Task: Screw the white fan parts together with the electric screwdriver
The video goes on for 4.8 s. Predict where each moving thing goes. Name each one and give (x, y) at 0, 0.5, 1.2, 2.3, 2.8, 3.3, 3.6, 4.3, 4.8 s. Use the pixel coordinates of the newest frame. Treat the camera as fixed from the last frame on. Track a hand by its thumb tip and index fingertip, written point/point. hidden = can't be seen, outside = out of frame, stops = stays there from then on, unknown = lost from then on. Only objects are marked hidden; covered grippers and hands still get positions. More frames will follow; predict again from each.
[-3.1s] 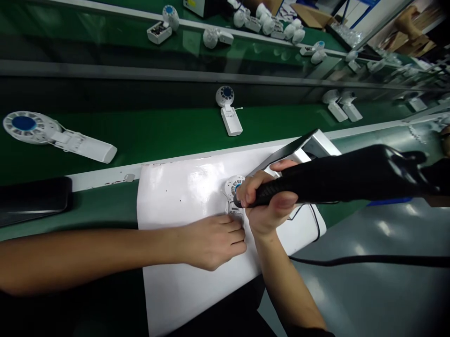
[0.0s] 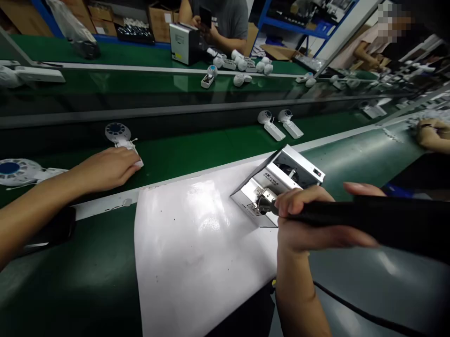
black electric screwdriver: hidden (321, 231) (263, 194) (315, 200) (284, 198) (355, 220) (358, 206) (357, 247) (289, 184)
white handheld fan: (124, 145) (226, 217) (224, 220) (223, 219) (222, 218) (197, 190) (133, 158) (94, 165) (94, 165)
white handheld fan: (270, 125) (270, 125) (270, 125) (270, 125) (270, 125) (270, 125) (270, 125) (203, 173) (223, 214)
left hand: (145, 163)/(136, 168) (229, 265)/(227, 263) (226, 267)/(225, 266) (227, 266)/(224, 266) (226, 267)/(224, 265) (204, 219)/(204, 223) (163, 167)/(158, 168) (216, 201)/(214, 202) (236, 260)/(233, 254)

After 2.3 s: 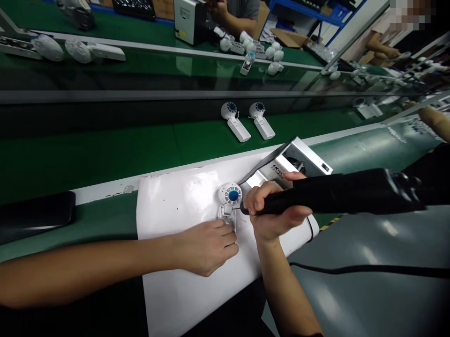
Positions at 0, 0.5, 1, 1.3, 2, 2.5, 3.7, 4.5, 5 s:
black electric screwdriver: (334, 194) (298, 191) (380, 216) (384, 201) (383, 243) (307, 176) (367, 206) (297, 202) (259, 178)
white handheld fan: (228, 210) (227, 208) (204, 179) (137, 142) (97, 144) (97, 144) (97, 144) (97, 144) hidden
white handheld fan: (235, 122) (235, 122) (235, 122) (235, 122) (212, 162) (228, 205) (227, 212) stops
white handheld fan: (261, 121) (261, 121) (261, 121) (261, 121) (261, 121) (261, 121) (170, 127) (203, 213) (199, 214)
left hand: (228, 254)/(226, 254) (227, 255)/(226, 253) (207, 209)/(207, 213) (166, 155)/(160, 156) (220, 191)/(217, 192) (237, 249)/(234, 243) (175, 149)/(172, 153) (214, 261)/(210, 258) (216, 263)/(211, 258)
right hand: (311, 207)/(282, 178) (279, 203)/(266, 184) (369, 235)/(330, 181) (363, 214)/(336, 180) outside/(377, 208) (281, 192)/(261, 170) (379, 216)/(334, 181) (314, 232)/(267, 181) (230, 204)/(220, 178)

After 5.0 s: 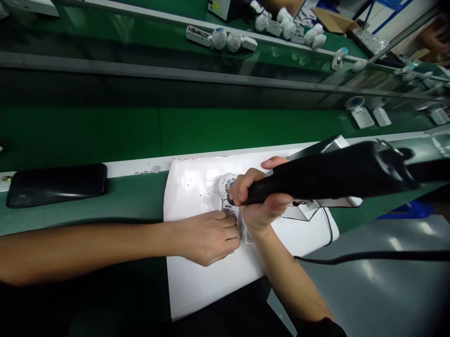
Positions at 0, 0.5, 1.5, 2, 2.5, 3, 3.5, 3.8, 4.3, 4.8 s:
black electric screwdriver: (327, 175) (292, 172) (352, 188) (328, 179) (421, 208) (410, 205) (400, 194) (384, 191) (369, 200) (422, 281)
white handheld fan: (247, 229) (247, 229) (247, 229) (247, 229) (247, 229) (254, 208) (253, 209) (254, 209) (254, 211) (182, 119)
white handheld fan: (227, 203) (233, 204) (233, 202) (233, 202) (187, 129) (145, 165) stops
left hand: (233, 251)/(228, 245) (228, 249)/(223, 247) (231, 250)/(226, 245) (230, 248)/(225, 245) (200, 155)/(195, 155) (249, 250)/(259, 231) (246, 249)/(246, 237) (246, 250)/(246, 239) (242, 253)/(244, 244) (199, 141)/(192, 138)
right hand: (292, 199)/(264, 170) (265, 200)/(254, 165) (328, 206)/(298, 172) (285, 190)/(270, 174) outside/(408, 172) (439, 217)/(367, 182) (368, 198)/(330, 180) (356, 197)/(323, 181) (331, 202)/(308, 187) outside/(425, 257)

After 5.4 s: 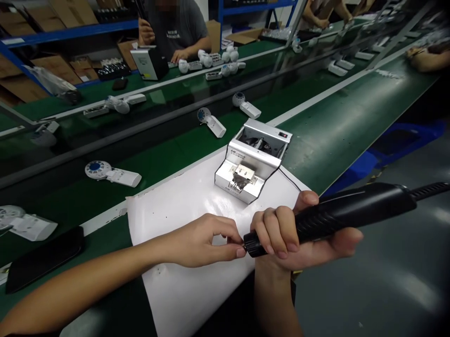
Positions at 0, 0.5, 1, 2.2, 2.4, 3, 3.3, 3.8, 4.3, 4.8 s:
black electric screwdriver: (334, 215) (395, 278) (401, 311) (379, 300) (383, 303) (377, 301) (337, 262) (325, 223) (311, 180) (295, 133)
white handheld fan: (210, 123) (210, 123) (210, 123) (210, 123) (210, 123) (210, 123) (210, 123) (119, 158) (144, 147) (142, 159)
white handheld fan: (245, 106) (245, 106) (245, 106) (245, 106) (245, 106) (245, 106) (245, 106) (245, 106) (245, 106) (166, 150)
left hand: (249, 259)/(242, 259) (237, 260)/(242, 265) (240, 252)/(253, 258) (244, 263)/(247, 256) (242, 260)/(245, 254) (241, 128)/(243, 133) (179, 142)/(177, 136) (154, 173)/(154, 163) (177, 155)/(179, 159) (179, 166)/(181, 166)
right hand: (381, 237)/(323, 202) (423, 332)/(344, 256) unknown

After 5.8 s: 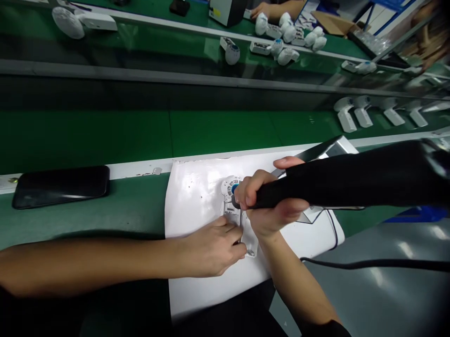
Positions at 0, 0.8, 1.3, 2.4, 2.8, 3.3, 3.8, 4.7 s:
black electric screwdriver: (348, 182) (449, 242) (398, 218) outside (445, 211) (397, 199) (398, 203) (400, 211)
white handheld fan: (231, 206) (234, 207) (235, 207) (191, 149) (175, 126) stops
white handheld fan: (249, 229) (249, 229) (249, 229) (249, 229) (260, 213) (256, 212) (253, 213) (249, 209)
left hand: (243, 255)/(235, 252) (236, 249)/(236, 250) (241, 250)/(237, 250) (201, 179)/(210, 171) (245, 234)/(251, 228) (257, 259)/(251, 255) (250, 255)/(245, 256) (246, 258)/(242, 255)
right hand: (302, 207)/(276, 169) outside/(424, 193) (444, 246)/(368, 182) unknown

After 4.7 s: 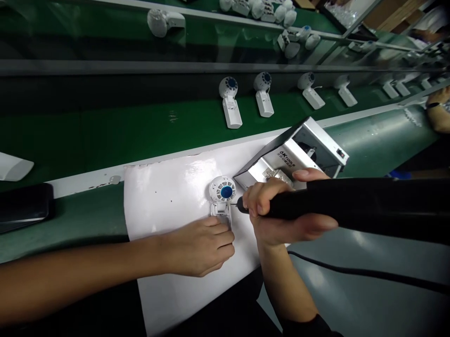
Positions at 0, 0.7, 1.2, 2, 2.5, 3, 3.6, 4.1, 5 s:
black electric screwdriver: (348, 206) (321, 187) (408, 187) (395, 231) (326, 158) (273, 156) (382, 198) (347, 166) hidden
white handheld fan: (221, 207) (222, 208) (124, 132) (38, 138) (38, 138) (38, 138) (38, 138) (38, 138) hidden
white handheld fan: (231, 102) (231, 102) (231, 102) (213, 172) (222, 197) (221, 196) (225, 197) (224, 197) (163, 128)
left hand: (226, 256)/(221, 254) (226, 256)/(220, 255) (166, 153)/(160, 158) (221, 207)/(220, 205) (233, 240)/(229, 234) (230, 239)/(227, 236) (231, 240)/(226, 237) (231, 241)/(226, 236) (203, 150)/(198, 149)
right hand: (338, 224)/(299, 182) (277, 200)/(263, 180) outside/(414, 154) unknown

